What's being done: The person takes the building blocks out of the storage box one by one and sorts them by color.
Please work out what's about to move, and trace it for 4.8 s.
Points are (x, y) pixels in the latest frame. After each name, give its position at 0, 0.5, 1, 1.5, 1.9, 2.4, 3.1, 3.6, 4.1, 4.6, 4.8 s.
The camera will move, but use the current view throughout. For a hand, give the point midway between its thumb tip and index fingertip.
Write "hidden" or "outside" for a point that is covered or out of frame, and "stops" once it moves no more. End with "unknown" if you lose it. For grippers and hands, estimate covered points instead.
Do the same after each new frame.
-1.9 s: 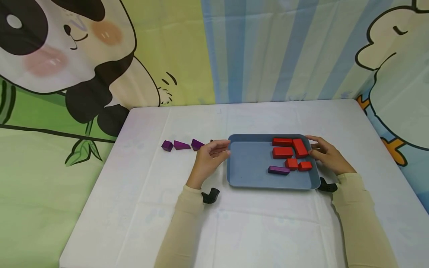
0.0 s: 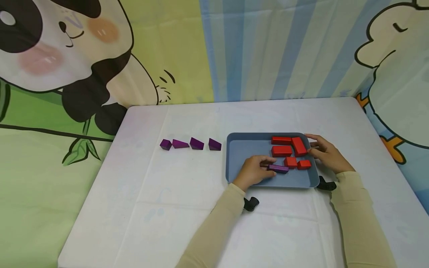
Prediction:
long purple block: (278, 169) (279, 169) (276, 159) (249, 155) (223, 150) (193, 149) (163, 146) (147, 141) (147, 141) (150, 144) (150, 144)
left hand: (276, 168) (275, 169) (272, 161) (244, 155) (217, 150) (188, 149) (157, 145) (141, 139) (142, 140) (146, 144) (145, 144)

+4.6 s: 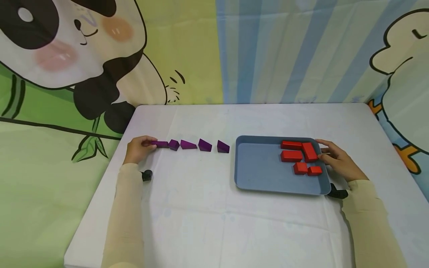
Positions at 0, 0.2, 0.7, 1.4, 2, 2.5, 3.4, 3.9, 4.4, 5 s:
left hand: (154, 144) (153, 144) (151, 141) (172, 138) (206, 140) (236, 137) (274, 139) (285, 146) (291, 157) (288, 152)

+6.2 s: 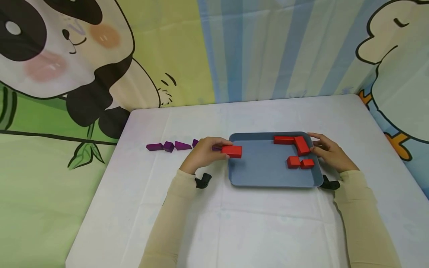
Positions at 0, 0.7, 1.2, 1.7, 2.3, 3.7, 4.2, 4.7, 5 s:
wide red rectangular block: (232, 151) (214, 159) stops
left hand: (229, 151) (211, 159) (211, 162) (208, 153) (226, 146) (282, 151) (291, 157) (297, 163) (297, 163)

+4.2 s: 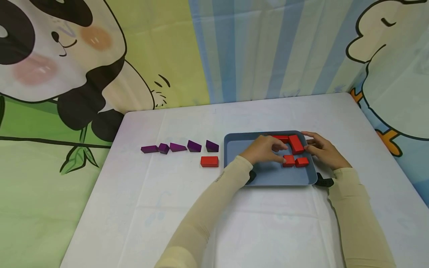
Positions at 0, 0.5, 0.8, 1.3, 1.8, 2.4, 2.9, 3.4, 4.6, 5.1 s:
red cube block: (289, 161) (289, 160) (288, 160) (285, 155) (271, 151) (249, 151) (226, 152) (207, 152) (192, 160) (193, 160)
left hand: (286, 156) (292, 161) (292, 162) (288, 157) (273, 151) (251, 153) (227, 153) (208, 153) (192, 160) (196, 152)

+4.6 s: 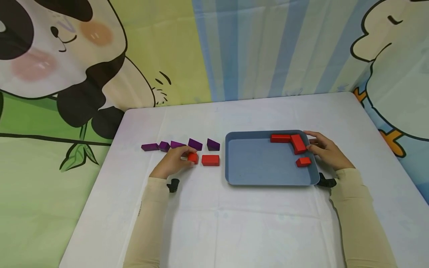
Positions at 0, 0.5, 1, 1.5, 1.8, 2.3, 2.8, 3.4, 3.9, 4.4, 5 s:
long thin red block: (281, 138) (281, 138) (281, 138) (281, 138) (281, 138) (281, 138) (281, 138) (284, 139) (284, 137) (285, 135) (260, 144)
left hand: (192, 159) (196, 150) (220, 144) (243, 138) (255, 134) (268, 133) (274, 136) (277, 141) (278, 138) (278, 135) (252, 143)

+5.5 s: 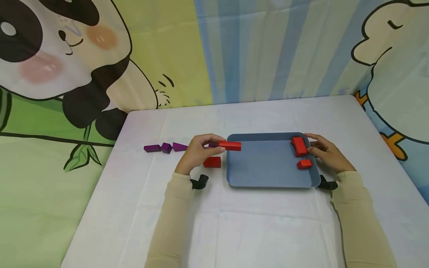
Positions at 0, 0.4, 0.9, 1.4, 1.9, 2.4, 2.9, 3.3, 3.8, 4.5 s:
long thin red block: (230, 146) (209, 148) (180, 153) (176, 159) (180, 160) stops
left hand: (223, 146) (201, 149) (173, 154) (169, 159) (170, 158) (174, 154) (192, 148) (211, 147) (241, 142) (280, 148)

